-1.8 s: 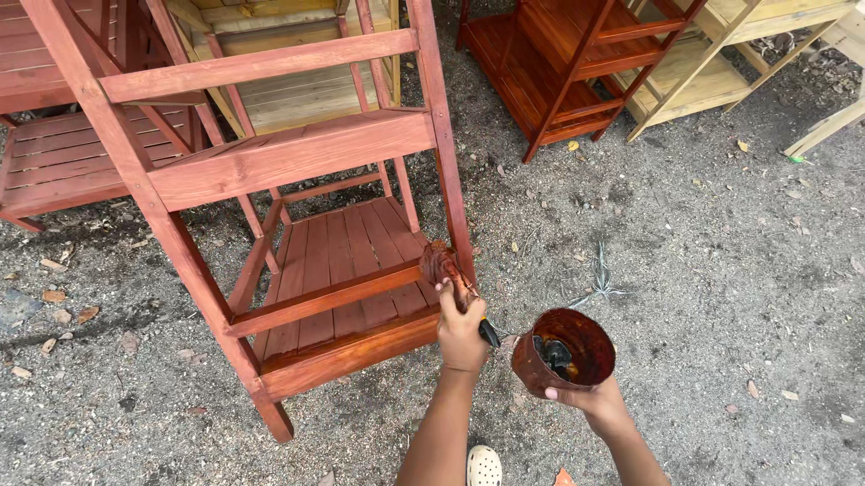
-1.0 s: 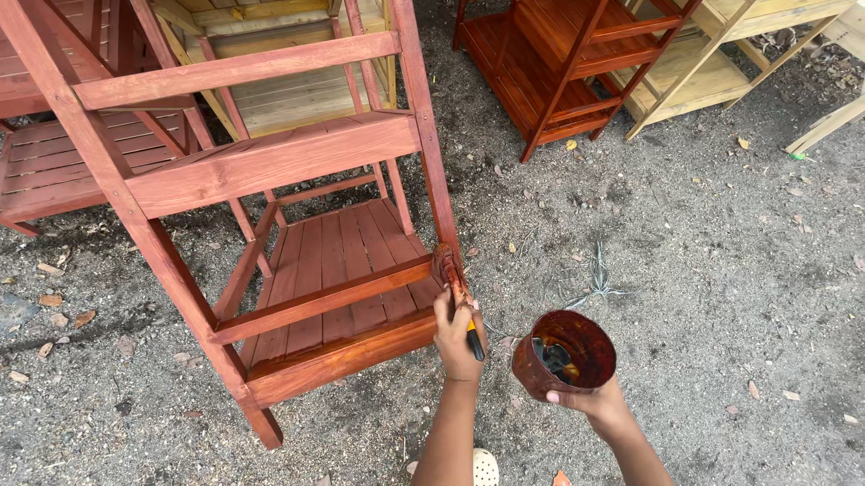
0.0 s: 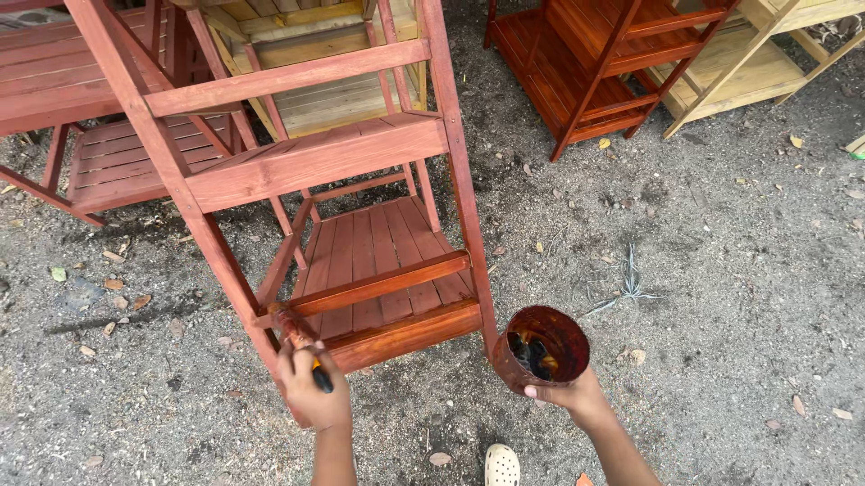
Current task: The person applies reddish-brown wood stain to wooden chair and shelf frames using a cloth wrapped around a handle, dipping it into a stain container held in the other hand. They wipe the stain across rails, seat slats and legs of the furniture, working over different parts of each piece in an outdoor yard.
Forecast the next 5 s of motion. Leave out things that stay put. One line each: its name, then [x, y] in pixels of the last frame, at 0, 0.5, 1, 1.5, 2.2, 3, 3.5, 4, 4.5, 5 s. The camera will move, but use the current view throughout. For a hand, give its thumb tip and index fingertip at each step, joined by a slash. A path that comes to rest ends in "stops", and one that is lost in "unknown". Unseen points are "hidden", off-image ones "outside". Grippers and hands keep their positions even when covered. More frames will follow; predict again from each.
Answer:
cloth-wrapped brush with yellow and black handle: [303, 343] [476, 285] [431, 253] [422, 230] [422, 203] [366, 226] [339, 181] [198, 215] [180, 249] [423, 289]
reddish-brown plastic stain container: [541, 350] [567, 342] [567, 331] [574, 322] [573, 313] [528, 272] [502, 250] [477, 245] [449, 262] [433, 289]
left hand: [318, 345]/[314, 347] [489, 294]/[485, 295] [429, 241]/[419, 246] [414, 216]/[407, 222] [398, 195]/[412, 185] [366, 228]/[360, 228] [349, 189]/[344, 195] [213, 220]/[201, 226] [180, 251]/[164, 250] [413, 296]/[422, 288]
right hand: [530, 392]/[538, 345] [555, 383]/[562, 335] [557, 372]/[565, 322] [563, 362]/[570, 309] [564, 353]/[567, 302] [523, 313]/[522, 266] [494, 291]/[497, 244] [470, 285]/[478, 235] [445, 308]/[453, 250] [415, 336]/[416, 256]

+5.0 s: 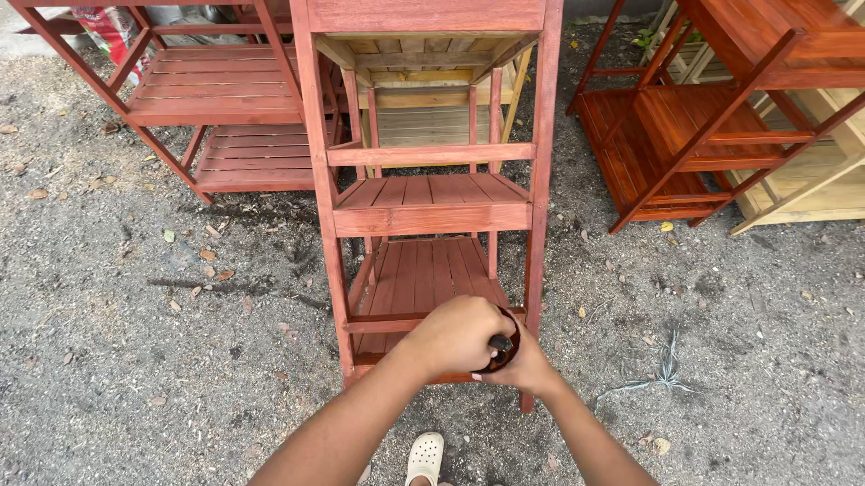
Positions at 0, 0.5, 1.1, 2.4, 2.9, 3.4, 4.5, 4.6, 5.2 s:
cloth-wrapped brush with yellow and black handle: [499, 347] [512, 315] [489, 295] [488, 234] [464, 227] [489, 208] [494, 185] [489, 182] [506, 188]
reddish-brown plastic stain container: [497, 343] [518, 333] [506, 302] [560, 282] [573, 269] [588, 259] [588, 287] [578, 289] [525, 295]
left hand: [491, 351]/[498, 346] [513, 322]/[517, 306] [494, 302]/[499, 283] [469, 218]/[472, 219] [446, 218]/[452, 221] [480, 199]/[481, 204] [496, 169]/[492, 176] [485, 164]/[482, 172] [506, 173]/[495, 187]
right hand: [475, 379]/[488, 310] [504, 373]/[517, 319] [498, 337]/[509, 298] [538, 309]/[580, 275] [553, 292]/[586, 264] [566, 283]/[595, 257] [568, 314]/[593, 285] [559, 317]/[579, 286] [517, 328]/[526, 284]

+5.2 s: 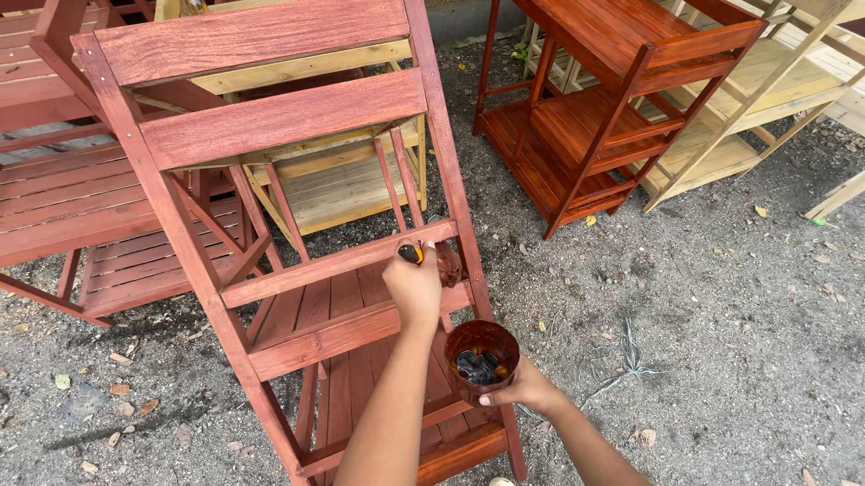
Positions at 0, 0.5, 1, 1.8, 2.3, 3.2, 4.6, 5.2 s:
cloth-wrapped brush with yellow and black handle: [432, 259] [440, 264] [416, 261] [359, 278] [256, 272] [286, 297] [309, 308] [287, 309]
reddish-brown plastic stain container: [481, 360] [486, 359] [487, 366] [456, 352] [454, 342] [454, 348] [437, 349] [404, 353]
left hand: [428, 244]/[421, 260] [438, 253]/[428, 270] [414, 246]/[409, 254] [354, 257]/[354, 275] [264, 277]/[256, 276] [301, 293]/[301, 291] [334, 298]/[334, 298] [316, 309]/[301, 293]
right hand: [484, 402]/[480, 346] [488, 400]/[487, 343] [492, 407]/[488, 346] [461, 392]/[461, 315] [461, 382]/[452, 331] [464, 388]/[451, 335] [448, 389]/[433, 335] [416, 394]/[399, 341]

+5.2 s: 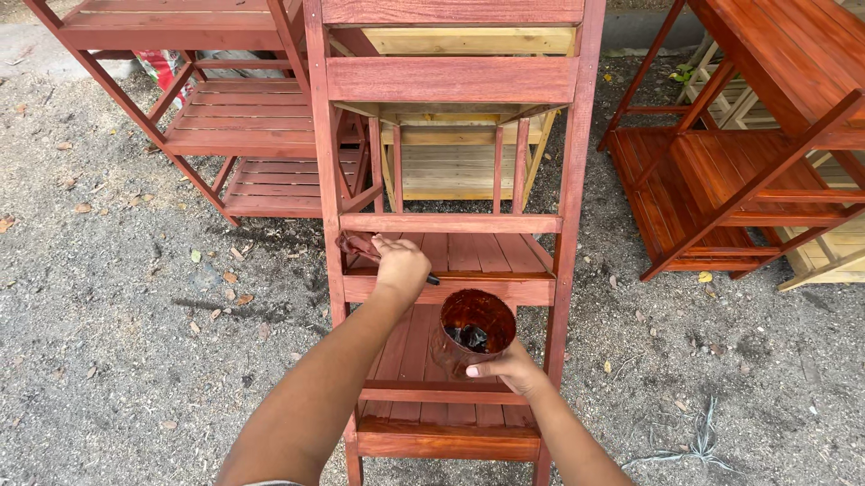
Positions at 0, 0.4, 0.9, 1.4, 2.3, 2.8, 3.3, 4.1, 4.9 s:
cloth-wrapped brush with yellow and black handle: [384, 257] [389, 265] [380, 253] [379, 227] [368, 251] [356, 257] [354, 251] [365, 249] [541, 266]
reddish-brown plastic stain container: [473, 332] [470, 335] [470, 339] [466, 342] [468, 337] [467, 332] [467, 330] [465, 339] [543, 356]
left hand: [407, 265]/[399, 247] [417, 273]/[410, 260] [404, 251]/[393, 243] [383, 228]/[385, 230] [380, 260]/[376, 250] [364, 257]/[362, 250] [363, 253]/[359, 247] [368, 259]/[370, 247] [559, 272]/[554, 260]
right hand: [473, 373]/[471, 320] [468, 374]/[470, 319] [468, 381]/[467, 324] [465, 384]/[464, 328] [465, 379]/[466, 324] [464, 372]/[468, 318] [461, 370]/[467, 316] [466, 380]/[468, 322] [538, 397]/[539, 342]

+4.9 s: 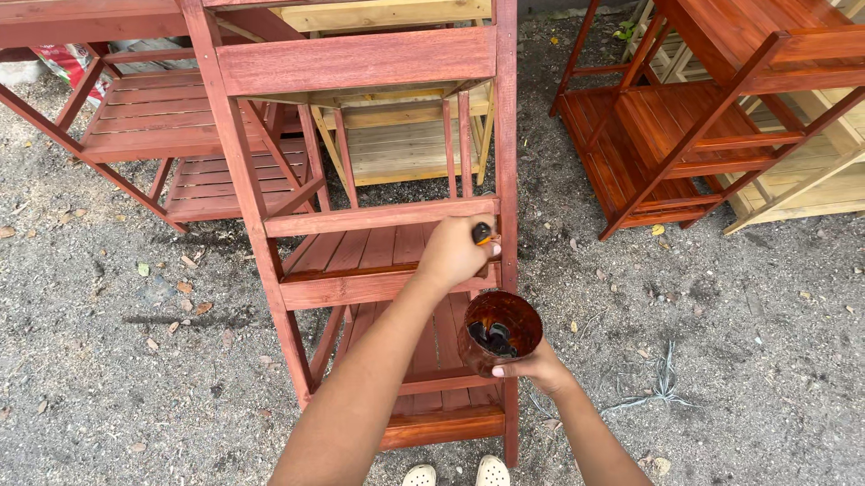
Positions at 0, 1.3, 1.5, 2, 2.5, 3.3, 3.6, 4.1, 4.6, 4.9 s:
cloth-wrapped brush with yellow and black handle: [484, 244] [450, 305] [485, 305] [272, 317] [366, 298] [402, 301] [503, 293] [438, 311] [455, 310] [505, 315]
reddish-brown plastic stain container: [499, 332] [538, 333] [559, 331] [524, 336] [538, 371] [604, 371] [609, 367] [608, 363] [617, 353] [602, 355]
left hand: [502, 248]/[496, 237] [461, 302]/[448, 291] [493, 303]/[486, 291] [271, 310]/[268, 322] [385, 301]/[380, 292] [419, 295]/[407, 294] [522, 296]/[506, 279] [444, 303]/[429, 294] [461, 305]/[446, 291] [515, 314]/[506, 300]
right hand: [496, 373]/[495, 318] [541, 373]/[537, 318] [558, 371]/[556, 321] [515, 376]/[520, 327] [520, 409]/[534, 358] [590, 410]/[600, 359] [597, 407]/[603, 357] [597, 402]/[602, 354] [605, 393]/[610, 347] [593, 396]/[597, 347]

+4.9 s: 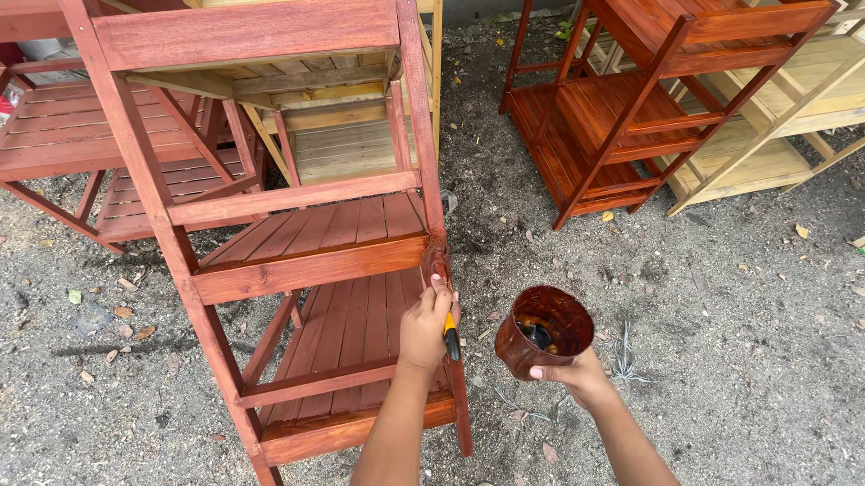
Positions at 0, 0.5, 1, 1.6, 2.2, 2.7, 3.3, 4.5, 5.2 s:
cloth-wrapped brush with yellow and black handle: [442, 298] [427, 295] [234, 311] [446, 229] [450, 372] [364, 346] [268, 232] [183, 256] [144, 266]
reddish-brown plastic stain container: [543, 331] [536, 334] [500, 331] [548, 327] [553, 323] [505, 307] [430, 318] [427, 302] [450, 282]
left hand: [453, 296]/[442, 282] [433, 287]/[423, 279] [236, 307]/[220, 297] [459, 236]/[449, 202] [461, 383]/[458, 359] [352, 347]/[354, 335] [269, 225]/[267, 218] [194, 254]/[179, 255] [133, 257]/[139, 270]
right hand: [536, 373]/[540, 324] [526, 375]/[533, 323] [488, 374]/[498, 322] [531, 363]/[545, 319] [539, 359]/[552, 315] [498, 343]/[506, 297] [417, 352]/[432, 304] [424, 341]/[433, 289] [452, 322]/[450, 265]

